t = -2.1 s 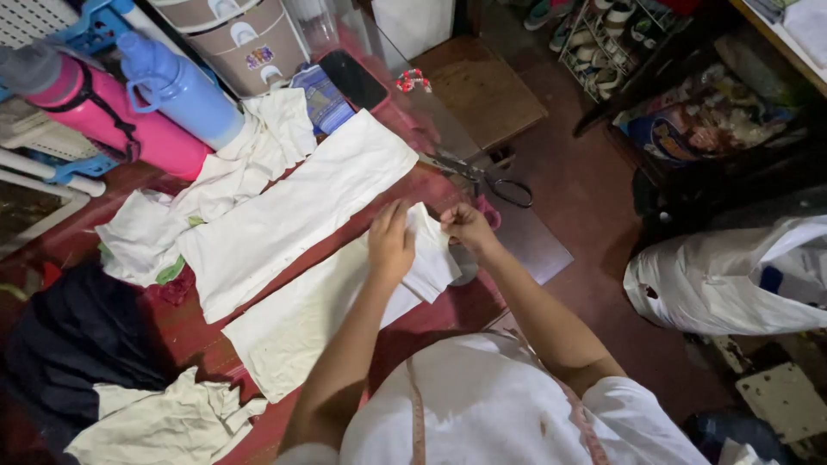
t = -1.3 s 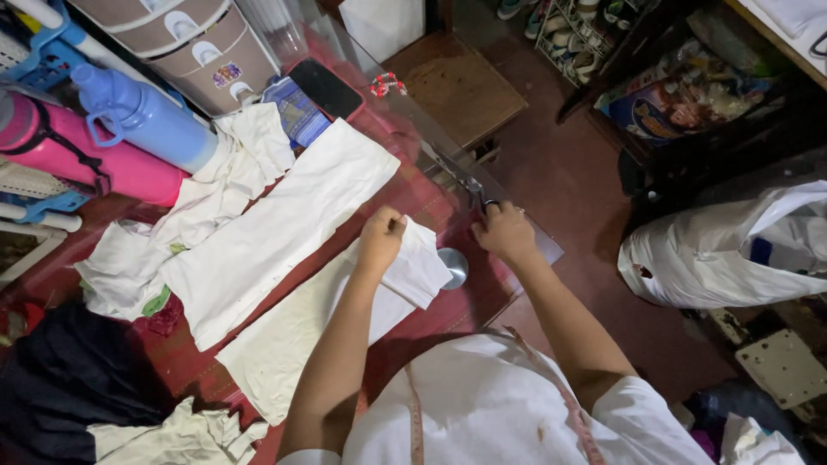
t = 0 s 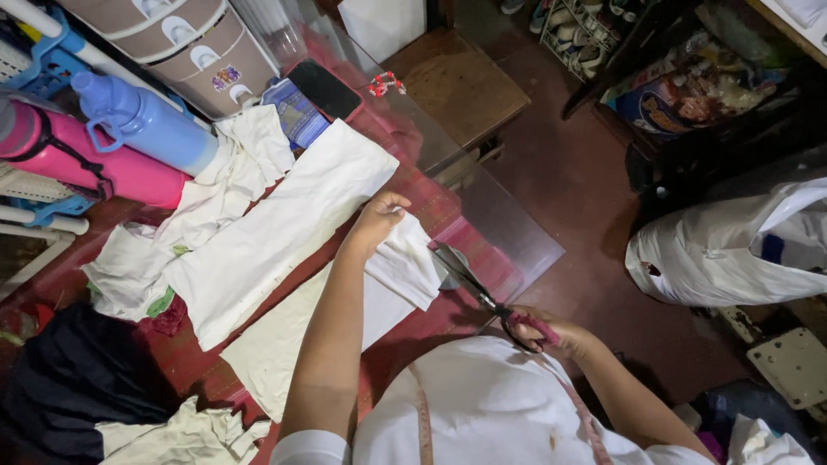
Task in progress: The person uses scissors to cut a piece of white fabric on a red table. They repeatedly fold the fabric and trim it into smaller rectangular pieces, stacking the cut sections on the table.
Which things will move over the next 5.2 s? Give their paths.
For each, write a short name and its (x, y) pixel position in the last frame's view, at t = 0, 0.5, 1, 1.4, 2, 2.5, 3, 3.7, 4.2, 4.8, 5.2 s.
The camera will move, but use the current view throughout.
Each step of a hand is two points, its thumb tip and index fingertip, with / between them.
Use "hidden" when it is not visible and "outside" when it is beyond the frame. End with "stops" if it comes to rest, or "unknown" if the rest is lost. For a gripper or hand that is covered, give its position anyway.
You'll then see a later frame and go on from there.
large scissors with pink and black handles: (488, 301) (487, 296) (481, 279) (478, 275) (476, 275) (476, 265) (475, 264) (474, 258) (463, 247) (457, 238) (495, 254)
white rectangular fabric strip: (317, 320) (318, 319) (328, 312) (332, 310) stops
left hand: (403, 212)/(409, 200) (409, 216)/(415, 203) (427, 207)/(419, 188) (442, 248)/(431, 242) (435, 243)/(432, 244) (446, 254)/(418, 211) (445, 251)/(414, 198) (436, 234)/(417, 201) (433, 232)/(416, 197) (434, 229)/(419, 197) (399, 225)/(389, 202)
right hand: (510, 327)/(510, 330) (505, 315)/(507, 325) (506, 286)/(498, 309) (499, 280)/(492, 306) (493, 280)/(493, 306) (492, 269)/(496, 294) (482, 273)/(496, 289) (485, 263)/(494, 284) (474, 242)/(480, 269) (461, 234)/(475, 258) (493, 275)/(510, 280)

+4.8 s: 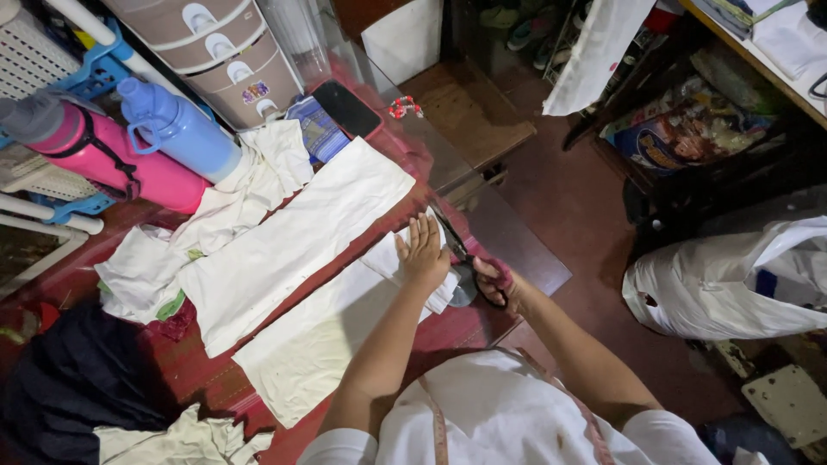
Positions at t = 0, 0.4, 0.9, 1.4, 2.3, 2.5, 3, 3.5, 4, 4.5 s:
large scissors with pink and black handles: (468, 258) (504, 275) (500, 316) (523, 329) (516, 325) (513, 318) (510, 315) (505, 308) (497, 299) (489, 288)
white rectangular fabric strip: (340, 319) (343, 319) (340, 319) (354, 312) stops
left hand: (446, 248)/(432, 217) (411, 243)/(404, 220) (398, 282)/(400, 270) (442, 257)/(441, 247) (465, 272)/(466, 270) (466, 274)/(466, 273) (465, 276)/(466, 271) (466, 273)/(465, 274) (467, 279)/(463, 276) (470, 284)/(468, 281)
right hand: (472, 254)/(484, 278) (502, 295)/(518, 301) (502, 332)/(512, 338) (532, 347)/(533, 357) (538, 334)/(538, 357) (531, 324)/(530, 349) (527, 323)/(534, 343) (528, 305)/(520, 336) (514, 302)/(519, 324) (505, 282)/(508, 309)

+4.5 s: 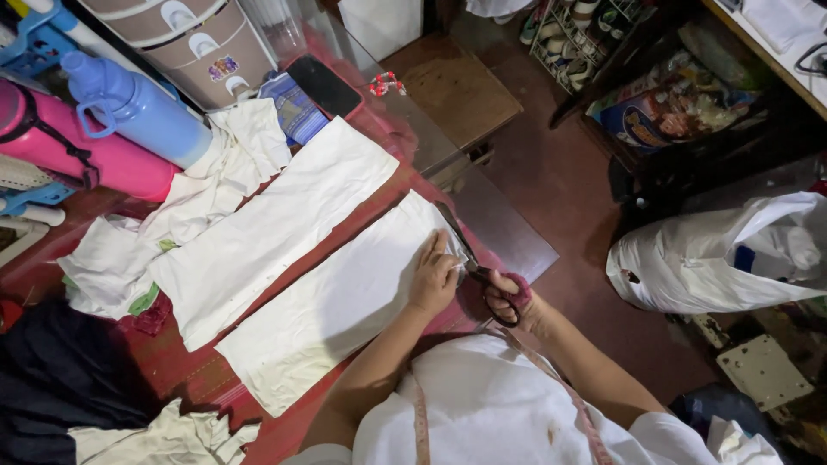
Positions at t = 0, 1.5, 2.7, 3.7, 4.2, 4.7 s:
large scissors with pink and black handles: (477, 270) (469, 185) (460, 162) stops
left hand: (458, 266)/(456, 263) (421, 291)/(413, 273) (265, 345)/(257, 322) (281, 413)/(290, 392) (348, 323)/(320, 298) (327, 337)/(295, 314)
right hand: (493, 264)/(496, 291) (481, 215)/(483, 205) (416, 218)/(403, 204) (451, 252)/(435, 257) (377, 274)/(364, 246) (442, 244)/(438, 217)

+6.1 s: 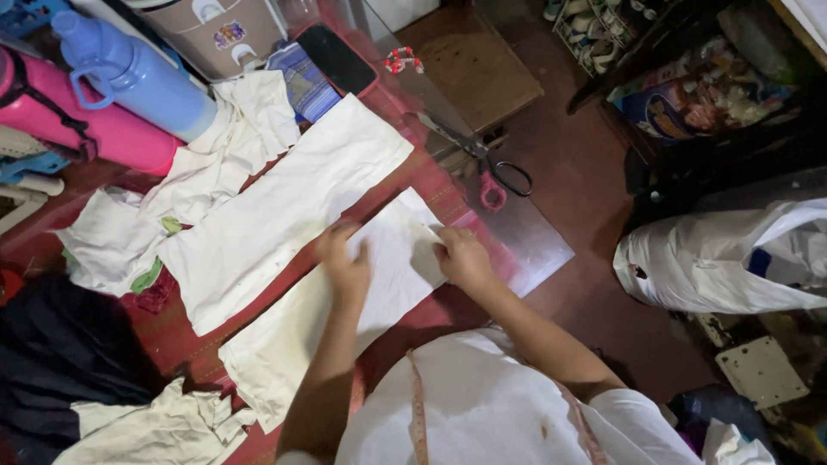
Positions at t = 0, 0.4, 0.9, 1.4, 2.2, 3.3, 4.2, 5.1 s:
white rectangular fabric strip: (336, 305) (320, 309) (323, 310) (338, 297) (345, 293) (354, 286) (352, 292) (347, 296)
left hand: (365, 234)/(358, 225) (432, 332)/(446, 298) (298, 360)/(293, 339) (233, 368)/(251, 342) (235, 366)/(258, 347) (256, 361)/(234, 330) (279, 377)/(244, 333) (346, 321)/(329, 309)
right hand: (434, 248)/(435, 235) (394, 243)/(398, 238) (395, 226)/(397, 222) (408, 217)/(408, 207) (452, 234)/(450, 223) (458, 223)/(453, 215) (468, 234)/(456, 208) (404, 287)/(401, 250)

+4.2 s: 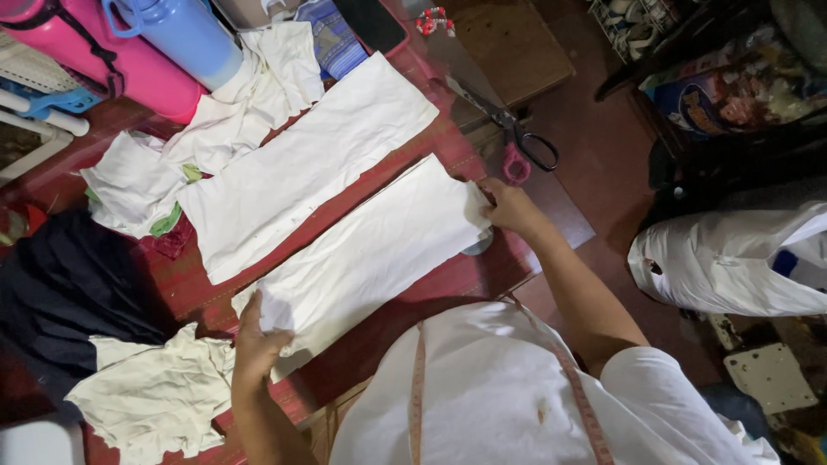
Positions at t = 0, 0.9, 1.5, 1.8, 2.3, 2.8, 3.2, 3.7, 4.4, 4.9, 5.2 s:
large scissors with pink and black handles: (509, 125) (509, 125) (509, 125) (506, 134) (537, 199) (544, 286) (538, 286) (519, 297) (510, 290) (516, 291) (508, 294)
white rectangular fabric strip: (366, 258) (360, 263) (357, 264) (355, 269) (354, 260) (359, 257) (360, 260) (351, 255) (355, 253) (353, 254) (348, 250)
left hand: (289, 334)/(257, 290) (357, 288)/(341, 276) (419, 270)/(402, 236) (483, 252)/(479, 218) (470, 208)/(487, 199) (463, 215)/(467, 216) (458, 215)/(466, 200) (474, 208)/(486, 208) (469, 213)/(480, 216) (466, 207)/(480, 185) (461, 199)/(467, 191)
right hand: (486, 211)/(477, 183) (419, 257)/(418, 220) (512, 172)/(525, 151) (510, 174)/(518, 154) (549, 235)/(551, 225) (539, 310)/(548, 319) (545, 317)/(549, 323) (528, 313)/(525, 326) (514, 314)/(521, 319) (511, 321)/(524, 324) (503, 322)/(514, 322)

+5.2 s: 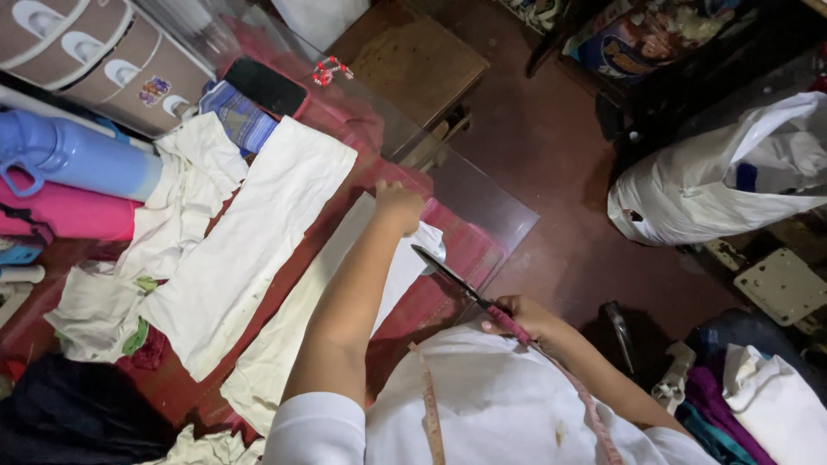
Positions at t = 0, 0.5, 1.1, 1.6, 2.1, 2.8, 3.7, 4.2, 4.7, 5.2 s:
large scissors with pink and black handles: (476, 297) (476, 296) (479, 295) (481, 296) (488, 295) (484, 292) (474, 287) (470, 285) (470, 275) (456, 271)
left hand: (408, 221)/(412, 211) (423, 214)/(428, 219) (399, 243)/(406, 241) (410, 244)/(404, 240) (415, 248)/(401, 231) (417, 248)/(400, 228) (418, 250)/(398, 226) stops
right hand: (481, 325)/(494, 321) (482, 326)/(492, 319) (491, 332)/(503, 325) (499, 335)/(510, 328) (516, 315)/(518, 324) (509, 304)/(514, 318) (486, 294)/(499, 306) (483, 304)/(495, 309) (490, 276)/(497, 296) (473, 270)/(486, 293)

